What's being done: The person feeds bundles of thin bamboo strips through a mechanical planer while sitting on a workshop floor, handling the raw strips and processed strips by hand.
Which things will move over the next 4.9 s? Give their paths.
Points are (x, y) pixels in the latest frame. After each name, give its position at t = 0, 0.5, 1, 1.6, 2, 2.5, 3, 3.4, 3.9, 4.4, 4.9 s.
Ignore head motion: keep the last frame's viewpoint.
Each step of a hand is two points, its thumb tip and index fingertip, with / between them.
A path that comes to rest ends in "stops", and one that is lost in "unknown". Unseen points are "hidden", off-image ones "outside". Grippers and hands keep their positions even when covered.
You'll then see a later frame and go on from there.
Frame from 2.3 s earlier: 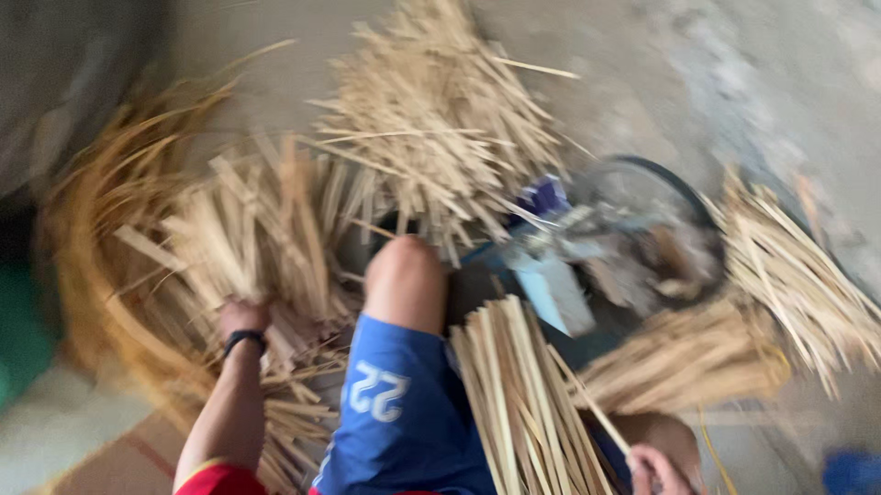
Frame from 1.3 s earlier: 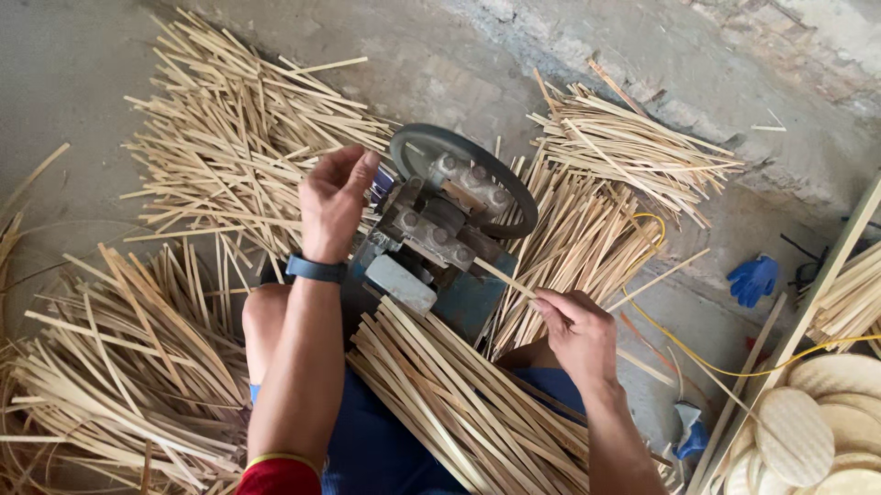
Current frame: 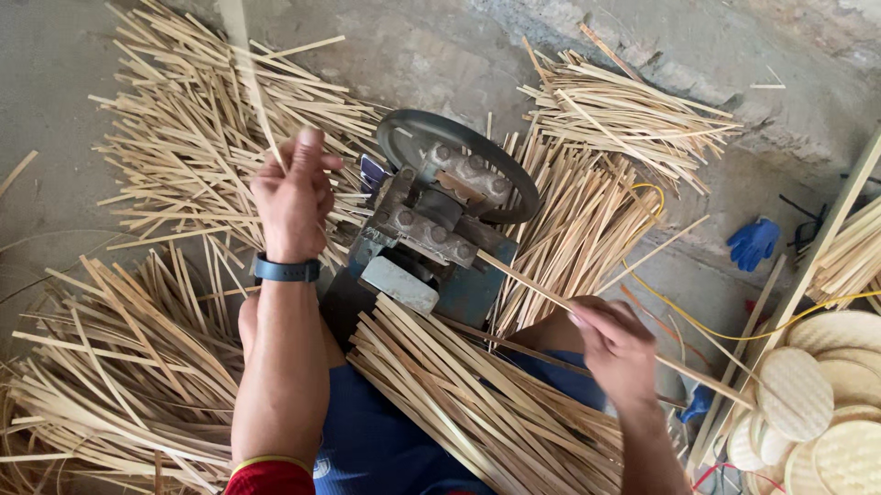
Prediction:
bunch of planed bamboo strips: hidden hidden (219, 124) (278, 126) (234, 143) (303, 134) (290, 129) (263, 129) (298, 141) (209, 120) (270, 131)
thin bamboo strip: (259, 103) (275, 116) hidden hidden hidden hidden hidden hidden hidden hidden hidden
thin bamboo strip: (613, 327) (270, 102) hidden hidden hidden hidden hidden hidden hidden hidden hidden
thin bamboo strip: (551, 360) (567, 365) (637, 347) (261, 99) hidden hidden hidden hidden hidden hidden hidden
thin bamboo strip: hidden hidden hidden hidden (580, 353) (520, 270) (276, 116) hidden hidden hidden hidden
thin bamboo strip: hidden hidden hidden hidden hidden hidden hidden (596, 324) (370, 194) hidden hidden
thin bamboo strip: hidden hidden hidden hidden hidden hidden hidden hidden hidden (585, 358) (602, 330)
left hand: (303, 133)/(319, 138) (329, 138)/(351, 143) (264, 134)/(299, 135) (327, 138)/(347, 149) (260, 133)/(303, 139) (356, 150)/(356, 144) (310, 130)/(345, 143) (292, 129)/(325, 144) (336, 142)/(356, 152) (251, 130)/(293, 141) (311, 135)/(328, 149)
right hand: (573, 314)/(571, 302) (529, 354)/(531, 341) (609, 337)/(609, 323) (521, 367)/(522, 349) (589, 356)/(586, 346) (560, 292)/(566, 287) (538, 371)/(536, 361) (598, 326)/(599, 320) (536, 315)/(537, 302) (566, 356)/(563, 348) (613, 335)/(614, 324)

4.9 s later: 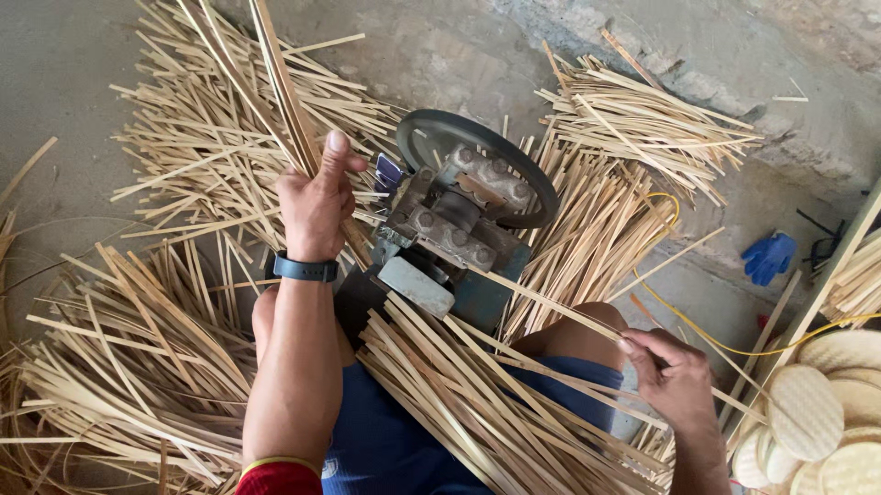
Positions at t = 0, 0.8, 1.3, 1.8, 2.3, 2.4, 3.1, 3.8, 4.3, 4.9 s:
bunch of planed bamboo strips: (292, 131) (305, 133) (238, 133) (273, 123) (308, 117) (298, 117) (307, 116) (237, 118) (313, 118) (223, 122)
thin bamboo strip: (613, 336) (288, 115) hidden hidden hidden hidden hidden hidden hidden hidden
thin bamboo strip: hidden (577, 388) (596, 351) (630, 342) (263, 99) (248, 92) hidden hidden hidden hidden
thin bamboo strip: hidden hidden (577, 358) (589, 365) (585, 369) (589, 363) (488, 257) hidden hidden hidden
thin bamboo strip: hidden hidden hidden hidden hidden hidden hidden (587, 363) (499, 263) (172, 116)
left hand: (333, 136)/(348, 149) (340, 139)/(362, 154) (263, 131)/(302, 145) (329, 140)/(334, 146) (346, 139)/(364, 158) (331, 136)/(353, 154) (353, 141)/(360, 149) (273, 126)/(307, 145) (364, 151)/(355, 149) (288, 150)/(256, 134)
right hand: (624, 341)/(625, 330) (529, 377)/(529, 367) (586, 350)/(588, 342) (601, 329)/(607, 318) (556, 360)/(561, 354) (569, 365)/(570, 358) (540, 304)/(551, 291) (576, 360)/(570, 352) (556, 300)/(553, 299) (550, 380)/(552, 372)

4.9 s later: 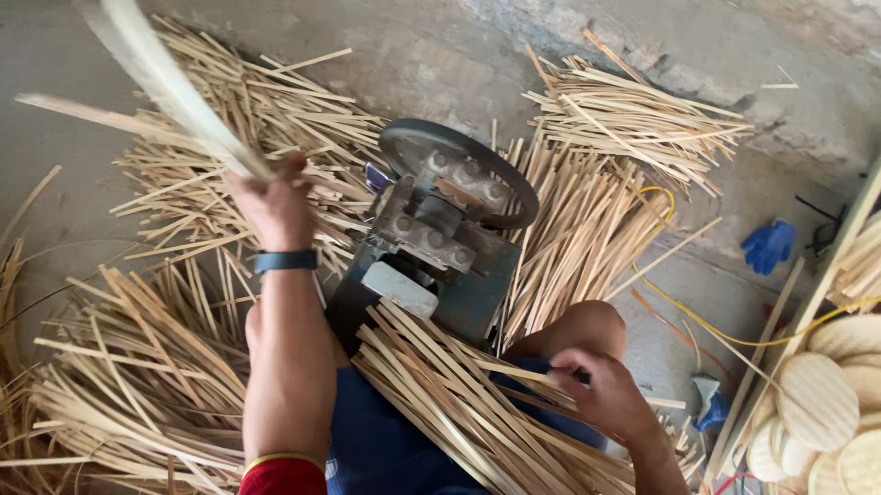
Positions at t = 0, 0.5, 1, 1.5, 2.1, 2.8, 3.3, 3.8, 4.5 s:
bunch of planed bamboo strips: (220, 140) (251, 138) (295, 136) (232, 133) (246, 135) (282, 122) (244, 113) (296, 128) (226, 129)
thin bamboo strip: hidden (626, 345) (499, 267) (197, 124) hidden hidden hidden hidden hidden
thin bamboo strip: hidden hidden hidden (575, 373) (639, 346) (468, 246) (188, 85) hidden hidden
thin bamboo strip: hidden hidden hidden hidden hidden hidden (609, 365) (511, 270) (174, 117)
left hand: (284, 163)/(253, 150) (291, 143)/(299, 160) (360, 173)/(334, 167) (306, 160)/(284, 149) (305, 144)/(303, 149) (300, 141)/(321, 142) (283, 128)/(303, 140) (348, 151)/(337, 147) (270, 132)/(288, 145)
right hand: (552, 378)/(554, 370) (637, 353)/(637, 347) (580, 314)/(588, 323) (550, 371)/(548, 361) (611, 328)/(622, 336) (552, 301)/(560, 297) (586, 361)/(584, 357) (566, 302)/(569, 300) (620, 345)/(621, 333)

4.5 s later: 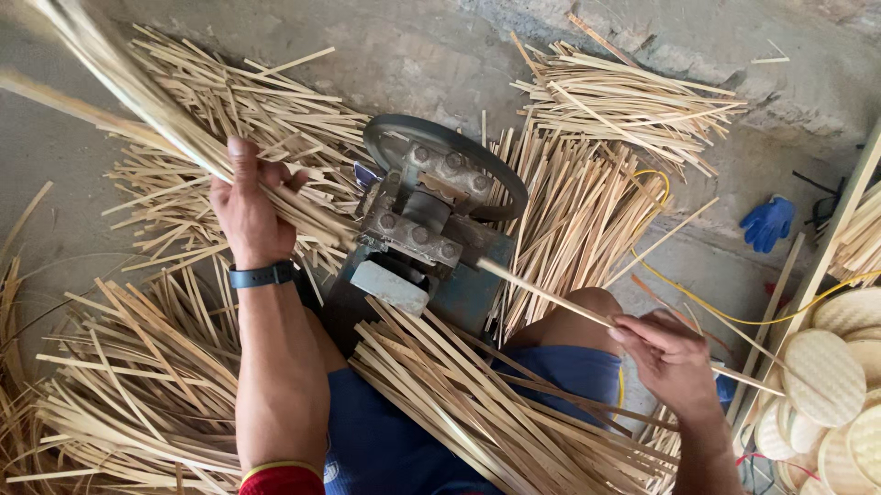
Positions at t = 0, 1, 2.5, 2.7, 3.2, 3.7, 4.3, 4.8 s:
bunch of planed bamboo strips: (193, 142) (207, 139) (261, 193) (239, 164) (264, 121) (270, 125) (255, 144) (215, 148)
thin bamboo strip: (626, 330) (144, 102) hidden hidden hidden hidden hidden hidden
dark bamboo strip: hidden hidden (640, 358) (654, 336) (595, 302) (238, 113) (215, 119) hidden
thin bamboo strip: hidden hidden hidden hidden hidden hidden (556, 352) (608, 321)
left hand: (239, 142)/(260, 154) (249, 142)/(270, 153) (249, 155)/(265, 166) (276, 153)/(288, 168) (326, 155)/(320, 156) (323, 147)/(325, 151) (298, 143)/(298, 146) (260, 144)/(272, 162)
right hand: (609, 333)/(608, 321) (572, 354)/(569, 347) (630, 355)/(635, 354) (626, 324)/(638, 329) (568, 292)/(586, 306) (499, 408)/(500, 351) (534, 352)/(536, 334) (577, 309)/(566, 296)

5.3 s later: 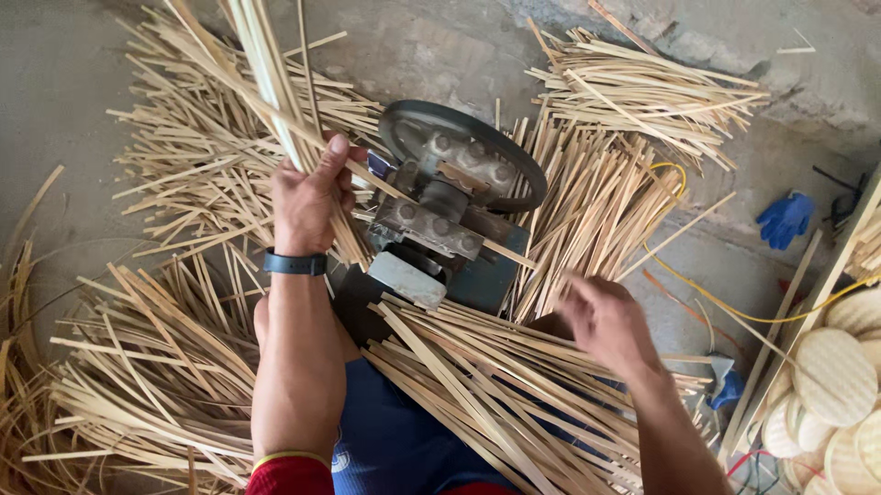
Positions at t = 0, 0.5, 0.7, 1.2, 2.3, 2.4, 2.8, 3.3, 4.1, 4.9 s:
bunch of planed bamboo strips: (292, 124) (245, 122) (231, 122) (230, 119) (278, 120) (289, 121) (258, 114) (224, 115) (213, 119) (259, 127)
thin bamboo strip: hidden (597, 333) (642, 320) (432, 213) hidden hidden hidden hidden hidden hidden
thin bamboo strip: hidden hidden hidden hidden (536, 269) (488, 250) (217, 106) hidden hidden hidden
thin bamboo strip: hidden hidden hidden hidden (578, 245) (577, 244) (632, 259) (611, 308) (630, 323) (225, 114)
left hand: (340, 140)/(339, 140) (296, 127)/(306, 137) (280, 126)/(290, 132) (255, 123)/(283, 142) (329, 135)/(321, 134) (339, 140)/(329, 138) (310, 132)/(312, 135) (291, 129)/(289, 130) (258, 127)/(277, 134) (310, 135)/(309, 137)
right hand: (551, 309)/(551, 287) (591, 331)/(587, 321) (611, 313)/(612, 300) (559, 285)/(560, 267) (543, 292)/(549, 273) (553, 298)/(574, 267) (623, 305)/(622, 292) (581, 304)/(575, 290) (603, 322)/(605, 308) (566, 337)/(563, 330)

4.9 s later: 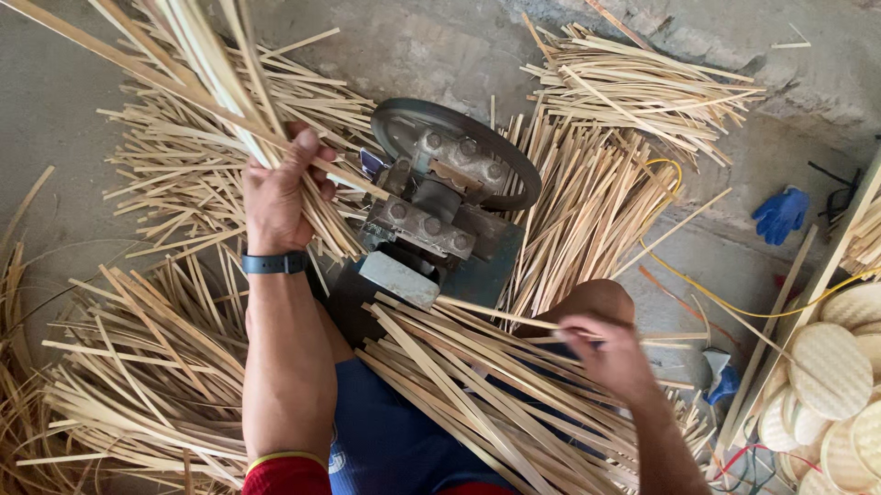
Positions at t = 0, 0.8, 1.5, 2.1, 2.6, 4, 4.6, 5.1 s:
bunch of planed bamboo strips: (255, 124) (257, 124) (243, 113) (243, 116) (190, 123) (201, 119) (252, 116) (180, 121)
thin bamboo strip: (564, 327) (350, 179) hidden hidden hidden hidden hidden hidden
thin bamboo strip: hidden hidden (582, 297) (283, 137) hidden hidden hidden hidden
thin bamboo strip: hidden hidden hidden hidden (564, 347) (208, 119) hidden hidden
thin bamboo strip: hidden hidden hidden hidden hidden (614, 339) (351, 171) hidden
left hand: (306, 132)/(305, 134) (315, 133)/(312, 131) (306, 130)/(300, 135) (294, 129)/(300, 130) (249, 125)/(253, 125) (255, 124)/(265, 127) (302, 126)/(287, 120) (241, 120)/(252, 121)
right hand: (564, 336)/(561, 328) (534, 332)/(535, 314) (585, 303)/(585, 287) (547, 355)/(549, 343) (562, 353)/(562, 342) (588, 333)/(581, 314) (539, 320)/(543, 293) (619, 331)/(621, 319)

